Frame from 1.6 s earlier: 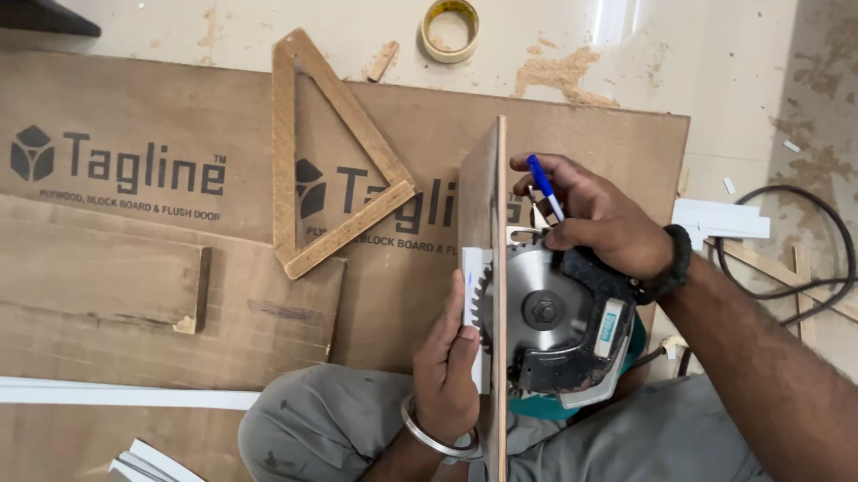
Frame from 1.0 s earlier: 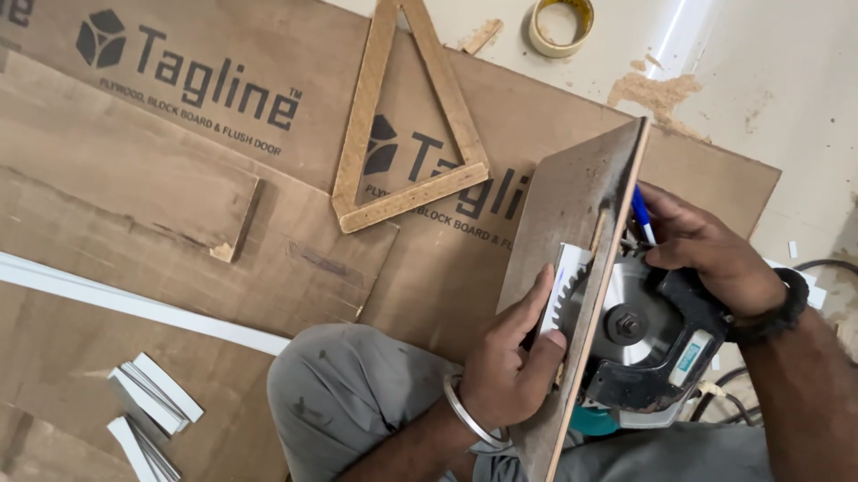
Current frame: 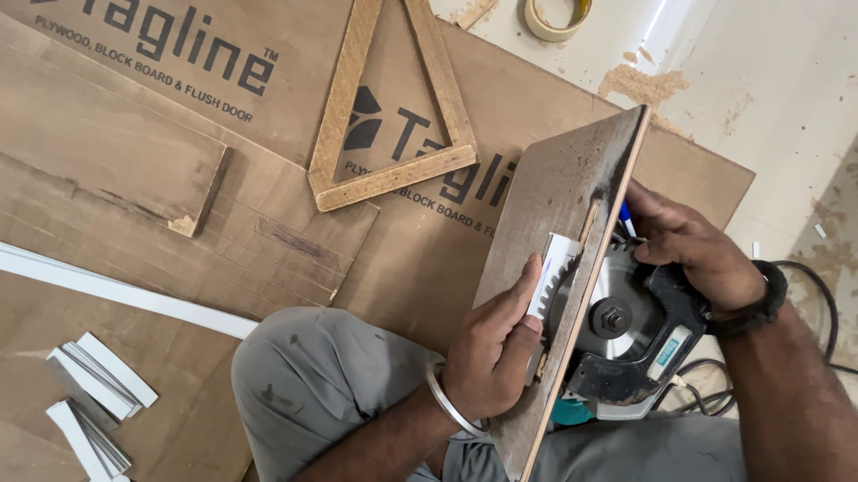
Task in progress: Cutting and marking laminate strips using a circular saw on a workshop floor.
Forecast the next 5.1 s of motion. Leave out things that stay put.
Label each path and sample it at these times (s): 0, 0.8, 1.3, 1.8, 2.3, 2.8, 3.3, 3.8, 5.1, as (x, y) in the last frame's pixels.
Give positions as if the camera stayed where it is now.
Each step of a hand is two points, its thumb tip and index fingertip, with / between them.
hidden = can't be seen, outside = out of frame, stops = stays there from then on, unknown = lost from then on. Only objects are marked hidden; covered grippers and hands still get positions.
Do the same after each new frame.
circular saw with plywood base plate: (611, 319) (604, 314) (602, 313) (594, 311) (593, 310) (595, 318) (595, 318) (595, 318) (603, 319)
blue and white pen: (627, 220) (618, 216) (626, 198) (644, 181) (652, 214) (746, 189) (821, 255) (840, 309) (714, 249)
pen-marked stack of white laminate strips: (551, 288) (544, 282) (541, 279) (534, 281) (530, 284) (532, 285) (542, 292) (531, 294) (540, 297)
left hand: (531, 321)/(531, 255) (528, 318)/(525, 249) (526, 316)/(523, 247) (516, 317)/(516, 248) (513, 313)/(516, 249) (515, 318)/(516, 248) (525, 323)/(528, 258) (514, 322)/(514, 264) (526, 318)/(525, 258)
right hand: (650, 256)/(603, 179) (640, 252)/(590, 168) (639, 248)/(601, 150) (641, 188)/(616, 176) (652, 230)/(594, 199) (707, 159)/(677, 171) (848, 216)/(801, 201) outside/(812, 254) (683, 229)/(625, 214)

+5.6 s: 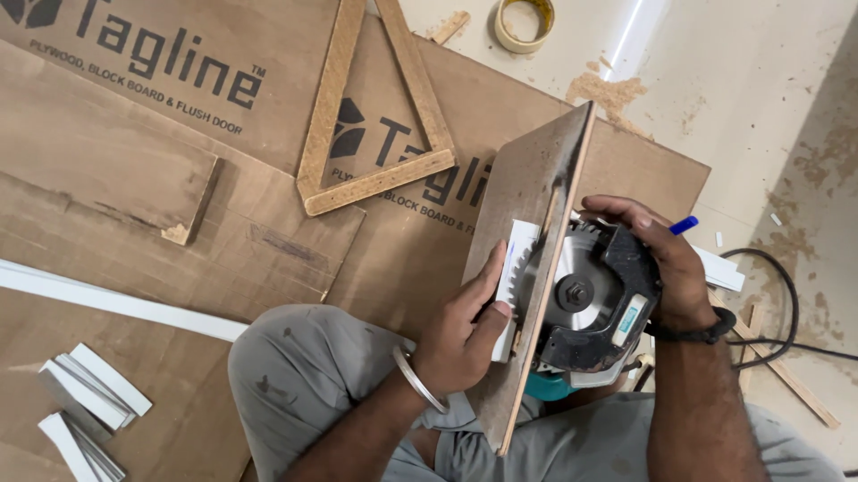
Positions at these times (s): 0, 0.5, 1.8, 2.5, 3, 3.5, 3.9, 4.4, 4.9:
circular saw with plywood base plate: (574, 295) (596, 288) (596, 288) (596, 288) (501, 265) (516, 263) (520, 262) (526, 263) (502, 258)
blue and white pen: (677, 229) (735, 234) (537, 422) (651, 298) (519, 250) (524, 244) (524, 244) (526, 239) (575, 311)
pen-marked stack of white laminate strips: (515, 288) (482, 277) (543, 380) (454, 286) (447, 284) (449, 283) (453, 282) (454, 280) (434, 289)
left hand: (500, 306)/(499, 241) (477, 294)/(459, 232) (506, 424)/(511, 369) (453, 301)/(453, 288) (439, 304)/(441, 287) (446, 302)/(451, 278) (449, 300)/(457, 282) (450, 298)/(456, 280) (434, 297)/(444, 278)
right hand: (640, 217)/(590, 204) (683, 205)/(674, 192) (523, 399)/(546, 412) (608, 286)/(621, 265) (480, 268)/(504, 199) (483, 271)/(508, 194) (486, 270)/(513, 187) (485, 269)/(514, 185) (521, 315)/(573, 256)

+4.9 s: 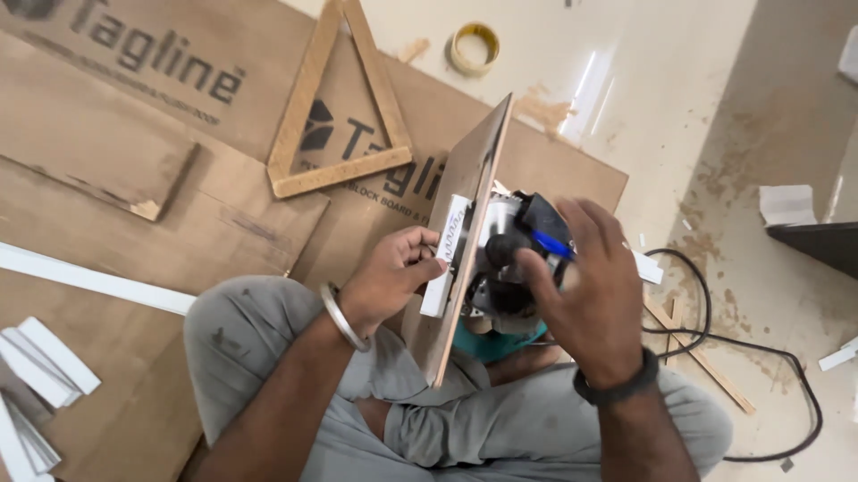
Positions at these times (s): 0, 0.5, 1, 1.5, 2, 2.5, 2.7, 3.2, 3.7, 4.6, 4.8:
circular saw with plywood base plate: (496, 261) (496, 261) (496, 261) (496, 261) (516, 276) (519, 271) (519, 268) (519, 268) (512, 263) stops
blue and white pen: (563, 248) outside outside (672, 287) (608, 223) (617, 227) (633, 253) (616, 281) (614, 270) (618, 254) (627, 258)
pen-marked stack of white laminate strips: (445, 256) (423, 314) (233, 230) (247, 253) (281, 255) stops
left hand: (445, 264)/(453, 251) (402, 286)/(406, 265) (246, 227)/(243, 213) (243, 262)/(204, 246) (497, 254)/(495, 246) (511, 257)/(503, 266) (512, 259)/(504, 266) (508, 258)/(494, 264) (498, 247)/(489, 253) (494, 234)/(487, 240) (495, 237)/(489, 242)
right hand: (521, 257)/(561, 202) outside (709, 461)/(667, 419) (658, 265)/(642, 252) (601, 210)/(559, 202) (607, 216)/(574, 200) (614, 227)/(587, 225) (604, 272)/(595, 232) (592, 249)/(580, 245) (596, 227)/(584, 242) (607, 230)/(593, 248)

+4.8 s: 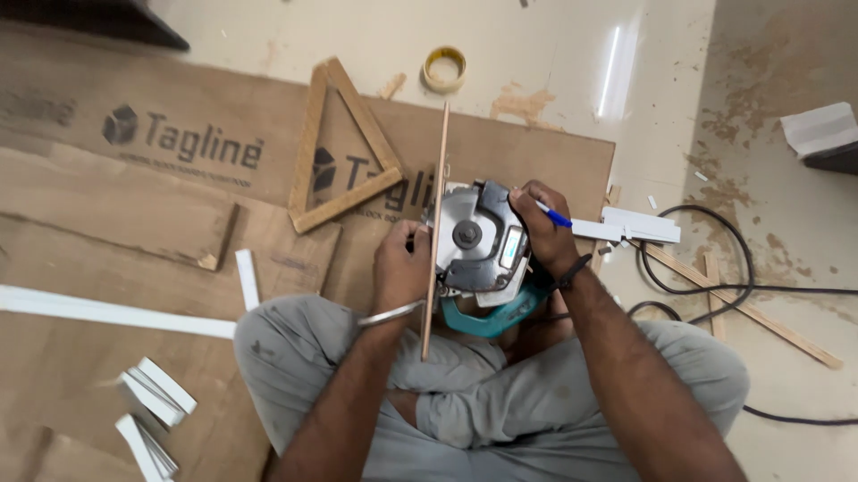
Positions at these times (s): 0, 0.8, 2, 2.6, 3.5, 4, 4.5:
circular saw with plywood base plate: (473, 246) (435, 240) (478, 228) (480, 222) (494, 160) stops
blue and white pen: (548, 212) (690, 249) (715, 389) (657, 448) hidden hidden hidden
stack of white laminate strips: (594, 230) (594, 230) (594, 230) (594, 230) (564, 170) (640, 115) (669, 147)
left hand: (422, 227)/(425, 234) (335, 295)/(330, 285) (557, 192)/(525, 181) (557, 179)/(523, 174) unknown
right hand: (517, 192)/(518, 213) (662, 244)/(674, 240) (686, 383)/(699, 381) (687, 420)/(704, 427) (583, 177)/(579, 185) (658, 136)/(654, 139) (685, 138)/(688, 159)

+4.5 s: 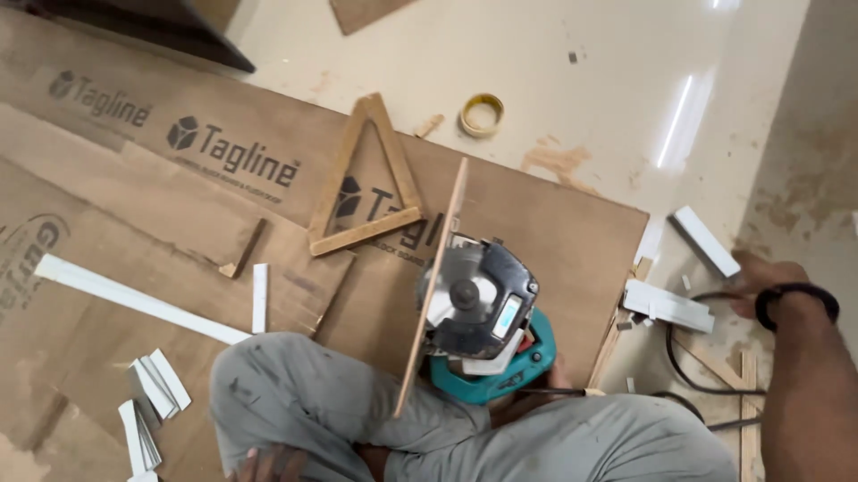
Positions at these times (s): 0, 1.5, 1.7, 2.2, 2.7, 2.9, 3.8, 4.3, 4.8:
circular saw with plywood base plate: (476, 308) (468, 384) (473, 385) (472, 405) (489, 395) (504, 381) outside stops
pen-marked stack of white laminate strips: (260, 297) (251, 318) (268, 300) (279, 301) (271, 304) (268, 308) (433, 450) (444, 455) (447, 456)
left hand: (317, 480)/(301, 455) (231, 368)/(212, 349) (224, 348)/(218, 342) (242, 350)/(235, 348) (248, 357)/(233, 355) (245, 368)/(225, 364) outside outside outside
right hand: (736, 251)/(738, 275) (492, 389)/(521, 374) (499, 390)/(508, 384) (505, 406)/(533, 397) (513, 406)/(563, 381) (521, 405)/(528, 384) outside outside outside

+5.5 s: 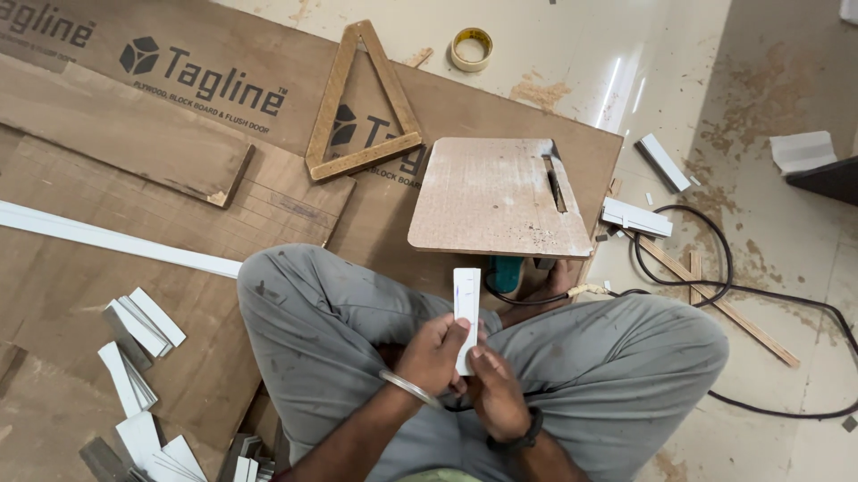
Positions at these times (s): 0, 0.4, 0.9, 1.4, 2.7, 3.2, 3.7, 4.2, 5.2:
circular saw with plywood base plate: (500, 208) (500, 208) (500, 208) (500, 208) (500, 208) (500, 208) (500, 208) (500, 208) (477, 221)
pen-marked stack of white laminate strips: (465, 319) (451, 302) (465, 323) (460, 333) (488, 319) (488, 316) (490, 287) (494, 221) (511, 163)
left hand: (465, 320)/(479, 335) (453, 322)/(459, 331) (469, 343)/(452, 337) (459, 354)/(442, 342) (475, 329)/(453, 321) (465, 321)/(454, 313) (457, 294)/(466, 281) (463, 221)/(469, 215) (501, 158)/(499, 162)
right hand: (478, 345)/(454, 360) (487, 343)/(480, 354) (490, 319)/(482, 292) (486, 347)/(481, 311) (512, 328)/(507, 297) (502, 321)/(508, 295) (505, 292)/(510, 271) (525, 277)/(546, 262) (498, 315)/(498, 299)

